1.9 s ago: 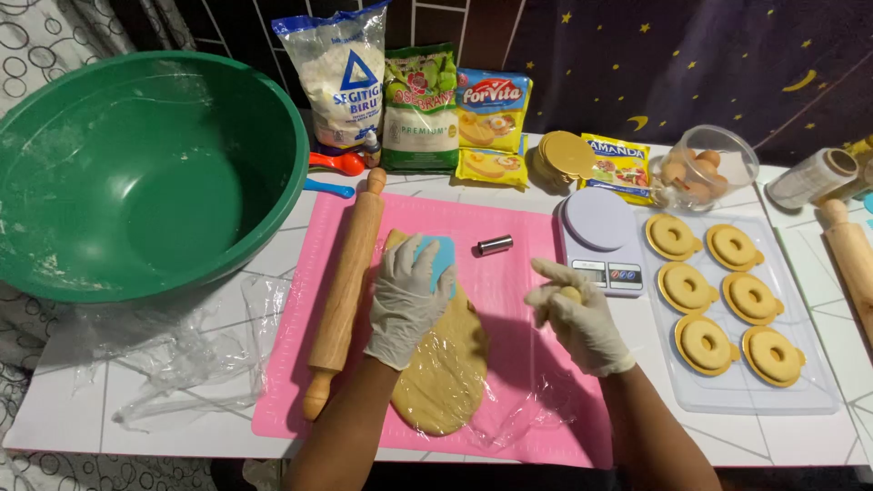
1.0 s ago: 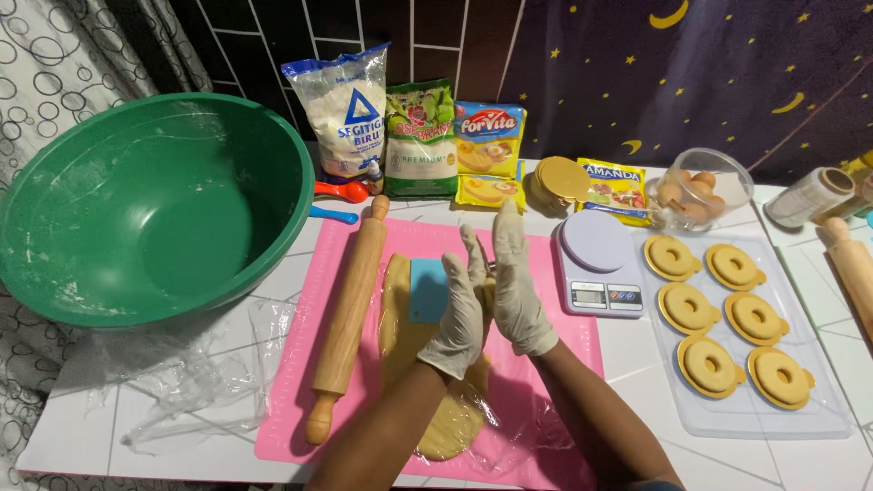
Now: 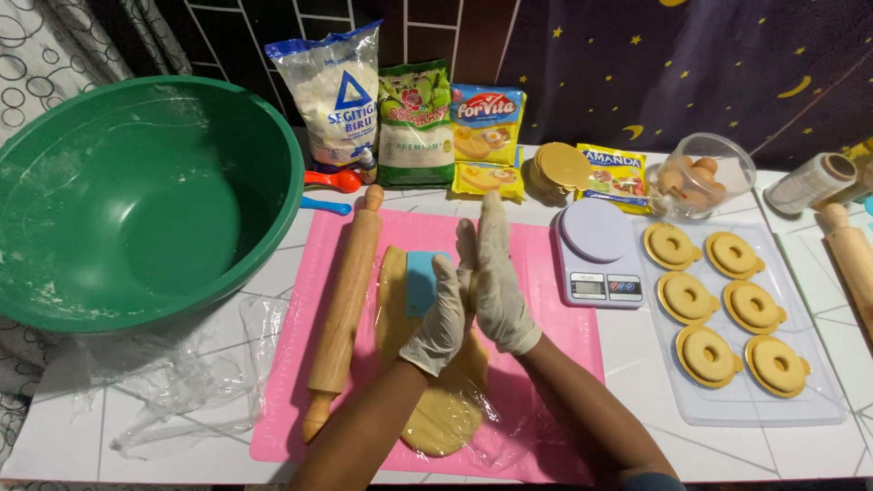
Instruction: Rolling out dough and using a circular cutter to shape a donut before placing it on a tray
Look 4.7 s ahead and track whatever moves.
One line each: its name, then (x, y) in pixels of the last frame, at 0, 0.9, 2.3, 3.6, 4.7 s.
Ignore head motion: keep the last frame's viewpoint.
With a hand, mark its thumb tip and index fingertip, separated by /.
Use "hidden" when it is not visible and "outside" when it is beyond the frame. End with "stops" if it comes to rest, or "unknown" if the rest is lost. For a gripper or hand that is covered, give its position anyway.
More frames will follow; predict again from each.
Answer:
left hand: (431, 241)/(467, 222) (402, 268)/(447, 238) (431, 276)/(457, 252) (410, 279)/(442, 253) (410, 305)/(450, 271)
right hand: (459, 262)/(495, 199) (428, 307)/(438, 237) (480, 296)/(488, 233) (479, 277)/(471, 238) (437, 303)/(459, 256)

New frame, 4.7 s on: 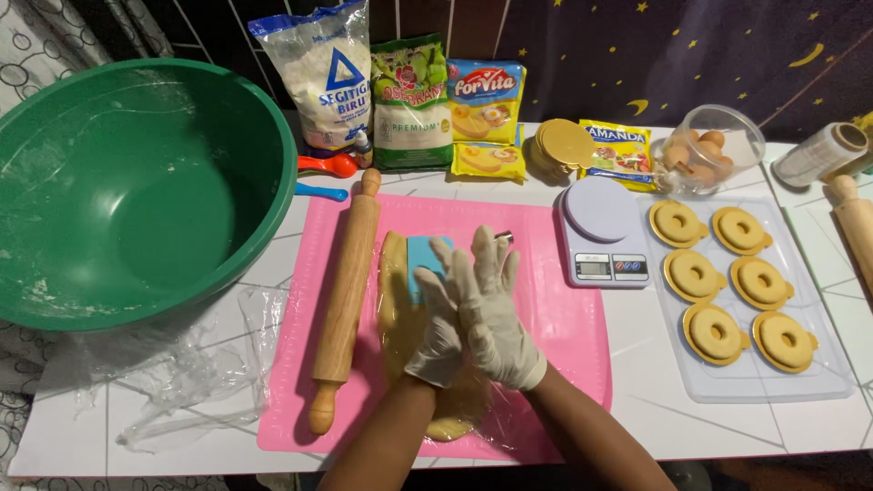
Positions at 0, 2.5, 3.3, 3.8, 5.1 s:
small dough ball: hidden (474, 307) (485, 310) (490, 310) (494, 314)
left hand: (411, 290)/(451, 254) (471, 281)/(458, 244) (441, 278)/(438, 237) (459, 268)/(454, 231) (450, 272)/(450, 231)
right hand: (438, 288)/(459, 239) (500, 295)/(492, 222) (502, 280)/(489, 210) (508, 296)/(491, 214) (502, 304)/(486, 221)

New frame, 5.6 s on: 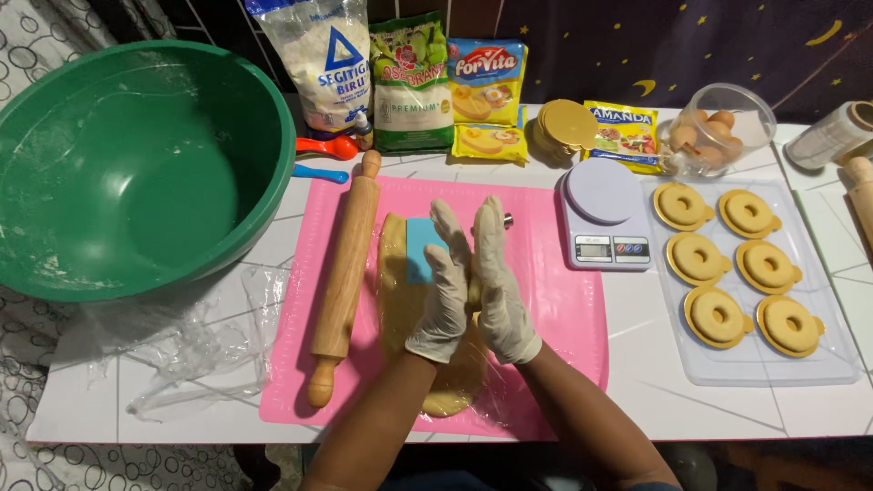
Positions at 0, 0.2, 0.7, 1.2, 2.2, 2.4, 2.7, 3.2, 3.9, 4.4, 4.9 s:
small dough ball: (475, 291) (483, 292) (478, 294) (493, 291) (489, 293) (488, 292) (492, 294) (477, 290) (468, 294) (481, 291) (464, 289)
left hand: (431, 254)/(439, 214) (444, 264)/(447, 220) (436, 250)/(451, 210) (449, 263)/(460, 227) (458, 254)/(458, 218) (433, 256)/(433, 226) (446, 250)/(435, 223) (439, 247)/(438, 216) (424, 251)/(417, 215) (428, 247)/(434, 208) (447, 249)/(437, 208)
right hand: (489, 285)/(484, 209) (517, 263)/(510, 205) (505, 273)/(501, 203) (521, 265)/(510, 195) (518, 266)/(509, 195) (525, 278)/(522, 192) (544, 275)/(532, 197) (519, 257)/(517, 194) (504, 269)/(484, 199) (501, 259)/(499, 197) (492, 262)/(480, 194)

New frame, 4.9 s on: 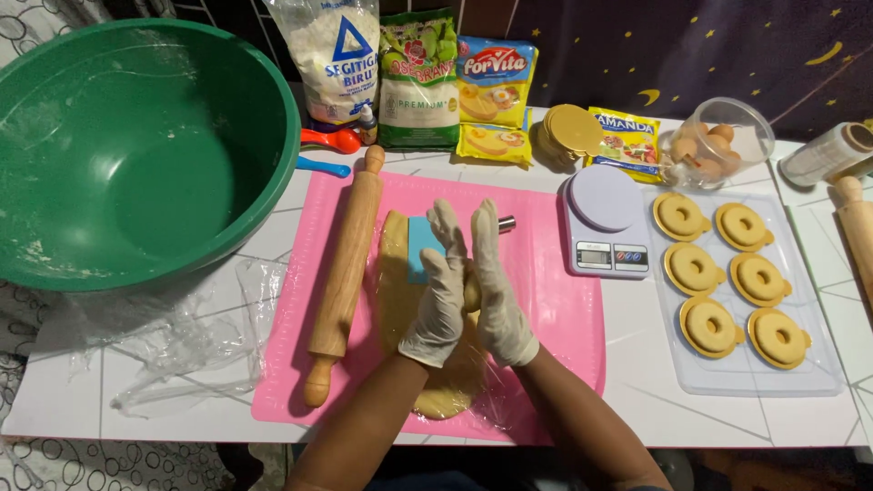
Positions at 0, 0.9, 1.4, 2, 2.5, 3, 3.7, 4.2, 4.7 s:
small dough ball: (472, 291) (474, 293) (490, 292) (489, 294) (489, 295) (489, 296) (489, 294) (480, 292) (490, 292)
left hand: (455, 249)/(445, 207) (449, 253)/(455, 212) (445, 259)/(450, 219) (453, 257)/(464, 218) (453, 253)/(464, 218) (454, 252)/(464, 211) (456, 260)/(464, 221) (472, 259)/(475, 219) (451, 267)/(474, 233)
right hand: (507, 264)/(494, 195) (489, 269)/(487, 206) (518, 257)/(507, 191) (501, 271)/(509, 202) (496, 287)/(488, 206) (519, 259)/(507, 195) (531, 258)/(515, 197) (512, 286)/(505, 211) (503, 272)/(502, 201)

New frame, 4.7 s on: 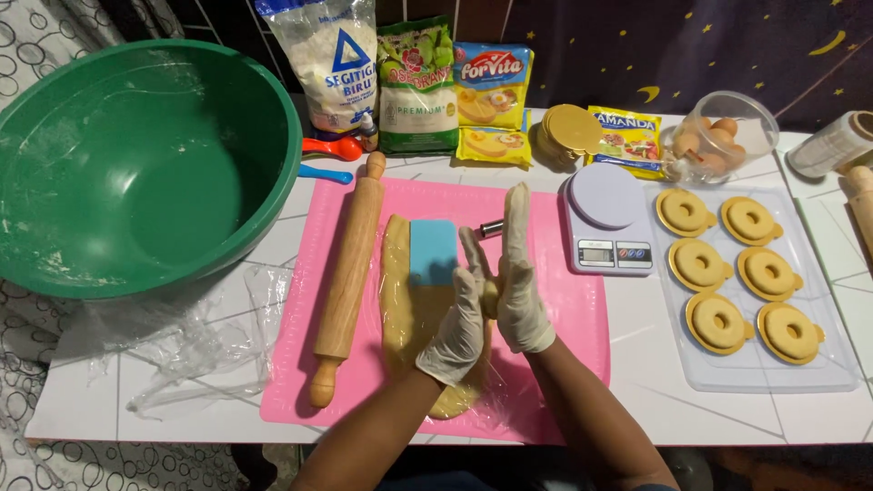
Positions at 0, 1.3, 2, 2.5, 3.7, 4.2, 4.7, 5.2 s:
left hand: (453, 270)/(476, 236) (459, 267)/(474, 232) (457, 251)/(472, 216) (447, 259)/(467, 232) (456, 260)/(480, 223) (446, 249)/(460, 219) (449, 254)/(466, 217) (445, 261)/(468, 236)
right hand: (501, 275)/(500, 204) (518, 258)/(520, 193) (499, 292)/(496, 209) (512, 274)/(514, 200) (518, 264)/(517, 199) (503, 286)/(497, 209) (507, 248)/(523, 191) (457, 284)/(481, 209)

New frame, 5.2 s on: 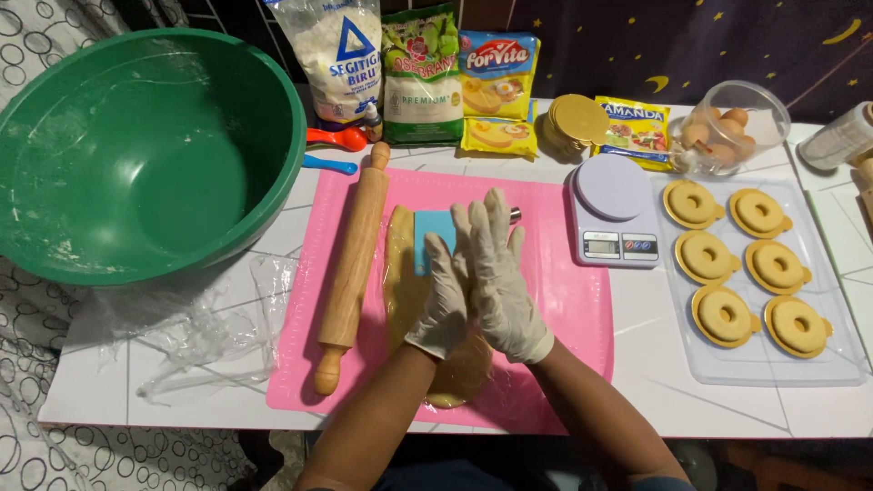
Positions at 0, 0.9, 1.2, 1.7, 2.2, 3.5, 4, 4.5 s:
gold cardboard disc: (580, 117) (580, 117) (580, 117) (580, 117) (580, 117) (585, 123) (540, 297) (529, 308)
left hand: (447, 254)/(471, 228) (426, 243)/(467, 235) (404, 248)/(474, 224) (406, 249)/(473, 226) (395, 242)/(461, 222) (388, 239)/(454, 215) (400, 242)/(464, 222) (418, 253)/(485, 235)
right hand: (459, 276)/(483, 201) (466, 243)/(500, 183) (582, 286)/(559, 194) (466, 373)/(461, 291) (538, 238)/(529, 216) (602, 132)/(608, 132) (558, 284)/(556, 283) (478, 336)/(485, 262)

